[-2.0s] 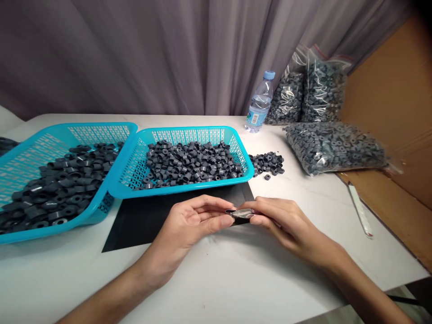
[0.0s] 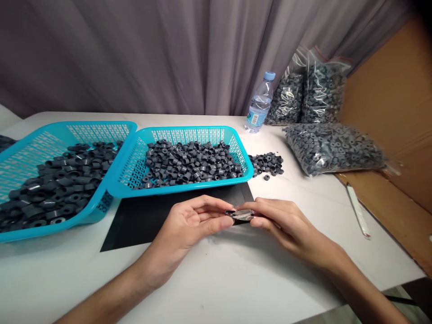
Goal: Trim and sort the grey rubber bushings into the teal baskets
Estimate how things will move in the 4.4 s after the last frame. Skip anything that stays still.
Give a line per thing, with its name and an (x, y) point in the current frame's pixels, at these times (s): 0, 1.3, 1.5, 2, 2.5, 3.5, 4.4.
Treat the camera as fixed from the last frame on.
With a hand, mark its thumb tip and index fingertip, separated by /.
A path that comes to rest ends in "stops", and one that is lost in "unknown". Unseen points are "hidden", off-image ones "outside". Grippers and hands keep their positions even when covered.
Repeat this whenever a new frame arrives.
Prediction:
pink-handled thread snips: (248, 215) (252, 196) (249, 200) stops
grey rubber bushing: (231, 214) (189, 182) hidden hidden hidden hidden hidden
left hand: (236, 219)/(232, 209) (175, 174)/(185, 170) (81, 136)/(91, 134) (167, 168)/(173, 172) (185, 166)/(184, 169) (181, 164)/(181, 166) (178, 173)/(183, 172)
right hand: (253, 223)/(239, 212) (255, 200)/(248, 193) (252, 204)/(244, 191) (252, 207)/(243, 192) (253, 207)/(241, 192) (253, 208)/(243, 193) (255, 206)/(248, 196)

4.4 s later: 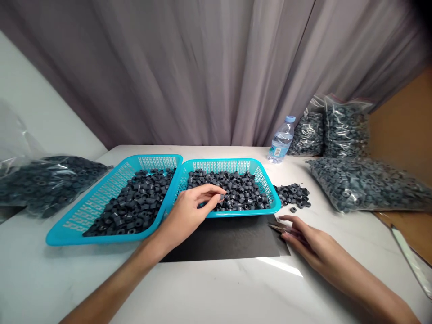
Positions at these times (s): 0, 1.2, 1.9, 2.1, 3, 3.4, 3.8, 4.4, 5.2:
pink-handled thread snips: (283, 229) (285, 228) (285, 228) (286, 225) (274, 178) (278, 179) (269, 182) stops
grey rubber bushing: (222, 196) (225, 202) (226, 203) (227, 203) (226, 202) (226, 204) (227, 205) (228, 203) (218, 192)
left hand: (223, 198)/(225, 197) (227, 208)/(229, 201) (227, 208)/(229, 202) (226, 210)/(229, 204) (227, 209)/(229, 202) (227, 210)/(229, 203) (227, 212)/(229, 205) (229, 209)/(231, 203) (213, 188)/(218, 191)
right hand: (287, 235)/(278, 223) (234, 185)/(234, 192) (285, 226)/(291, 221) (285, 227)/(291, 229) (266, 181)/(270, 185) (268, 180)/(271, 182) (264, 183)/(256, 180) stops

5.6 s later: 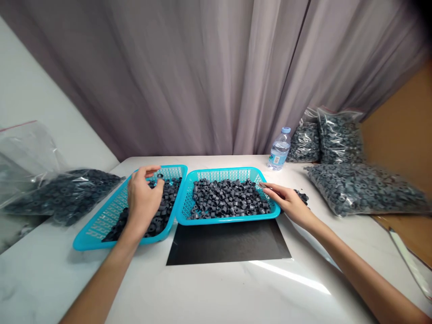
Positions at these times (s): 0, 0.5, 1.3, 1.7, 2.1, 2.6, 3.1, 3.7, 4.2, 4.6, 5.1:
grey rubber bushing: hidden hidden hidden (210, 199) (212, 201) (213, 200) (205, 196) (224, 209) (196, 190) hidden hidden
left hand: (163, 177)/(162, 168) (203, 203)/(204, 205) (205, 199)/(204, 203) (211, 199)/(212, 197) (214, 204)/(216, 200) (216, 204)/(217, 199) (208, 199)/(208, 195) (221, 217)/(225, 205) (195, 195)/(196, 193) (187, 189)/(187, 187) (218, 201)/(216, 205)

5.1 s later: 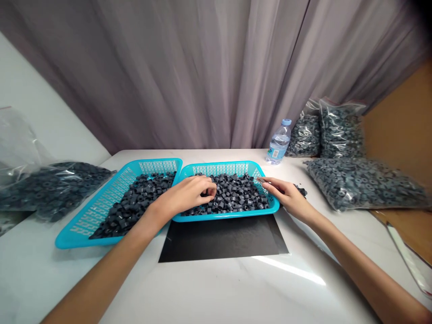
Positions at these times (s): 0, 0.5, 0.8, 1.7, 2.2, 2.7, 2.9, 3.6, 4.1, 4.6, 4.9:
grey rubber bushing: (213, 193) (212, 204) (215, 201) (221, 205) (221, 206) (218, 203) (219, 203) (174, 173) hidden hidden hidden
left hand: (213, 196)/(211, 201) (213, 203)/(212, 200) (216, 207)/(220, 201) (220, 213)/(225, 202) (220, 213)/(226, 202) (218, 206)/(225, 200) (218, 205)/(225, 200) (177, 177)/(176, 176) (218, 192)/(220, 193) (221, 190)/(221, 191) (223, 189)/(220, 193)

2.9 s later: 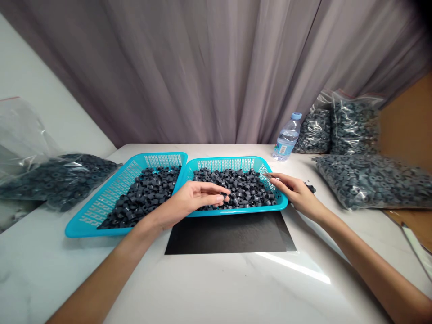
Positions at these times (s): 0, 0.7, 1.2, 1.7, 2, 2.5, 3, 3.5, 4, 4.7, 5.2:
grey rubber bushing: (225, 196) (179, 165) hidden hidden hidden hidden hidden hidden hidden hidden hidden
grey rubber bushing: hidden hidden hidden hidden (224, 179) (226, 169) (228, 171) (229, 173) (227, 173) hidden hidden
left hand: (224, 199)/(230, 194) (182, 169)/(181, 169) (223, 186)/(225, 187) (226, 184)/(226, 185) (228, 183)/(225, 187) (229, 169)/(226, 168) (230, 175)/(230, 170) (231, 175)/(231, 174) (229, 174)/(229, 173) (155, 175)/(154, 172) (230, 178)/(232, 176)

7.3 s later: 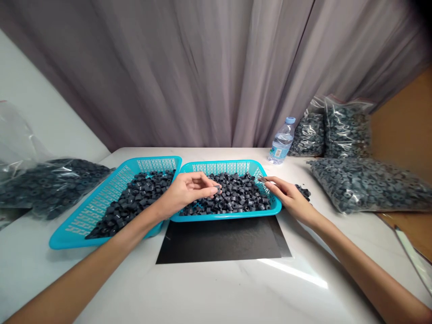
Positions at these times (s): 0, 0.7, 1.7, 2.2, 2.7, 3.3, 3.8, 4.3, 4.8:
grey rubber bushing: (219, 189) (218, 187) (213, 185) (208, 182) hidden hidden hidden hidden hidden
left hand: (218, 191)/(212, 190) (217, 186)/(221, 186) (214, 182)/(217, 183) (210, 179)/(211, 180) (152, 179)/(147, 170) (254, 210)/(249, 186) (241, 199)/(243, 191) (226, 172)/(223, 177) (221, 177)/(219, 176)

